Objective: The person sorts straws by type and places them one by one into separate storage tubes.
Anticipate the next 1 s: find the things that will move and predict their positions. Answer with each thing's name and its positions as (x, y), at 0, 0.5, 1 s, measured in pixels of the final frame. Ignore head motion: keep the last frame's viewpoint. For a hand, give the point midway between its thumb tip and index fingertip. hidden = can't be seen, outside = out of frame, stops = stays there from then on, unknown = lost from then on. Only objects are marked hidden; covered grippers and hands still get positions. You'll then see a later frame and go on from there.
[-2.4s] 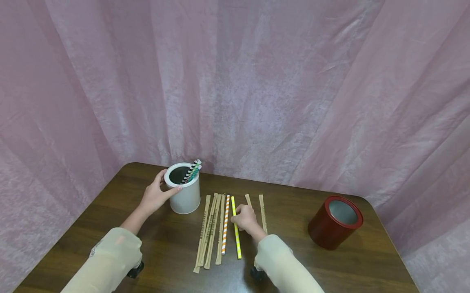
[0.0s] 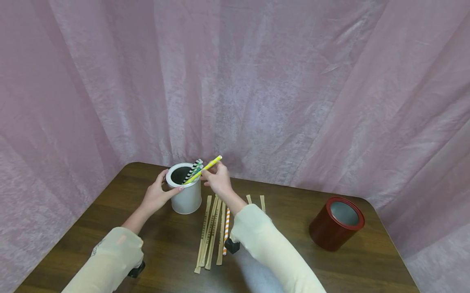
yellow straw: (198, 174) (189, 179) (189, 179)
right hand: (202, 168) (202, 175) (216, 185)

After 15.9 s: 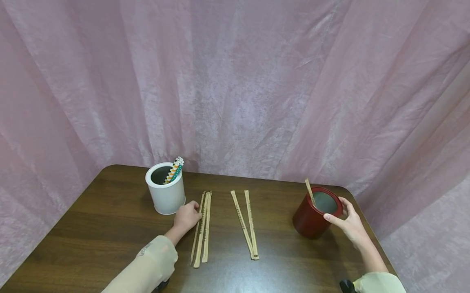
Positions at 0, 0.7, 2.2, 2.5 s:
brown paper-wrapped straw: (198, 226) (200, 224) (268, 171) (279, 164)
left hand: (197, 210) (201, 206) (260, 158) (269, 152)

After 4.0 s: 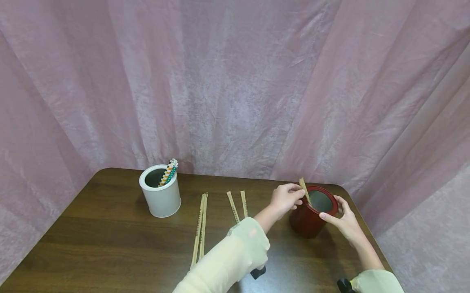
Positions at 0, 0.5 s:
left hand: (301, 189) (285, 191)

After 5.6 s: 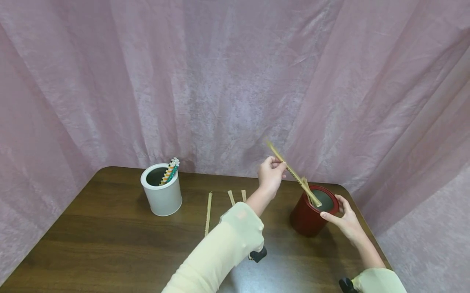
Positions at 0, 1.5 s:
brown paper-wrapped straw: (295, 174) (309, 190)
left hand: (282, 162) (283, 184)

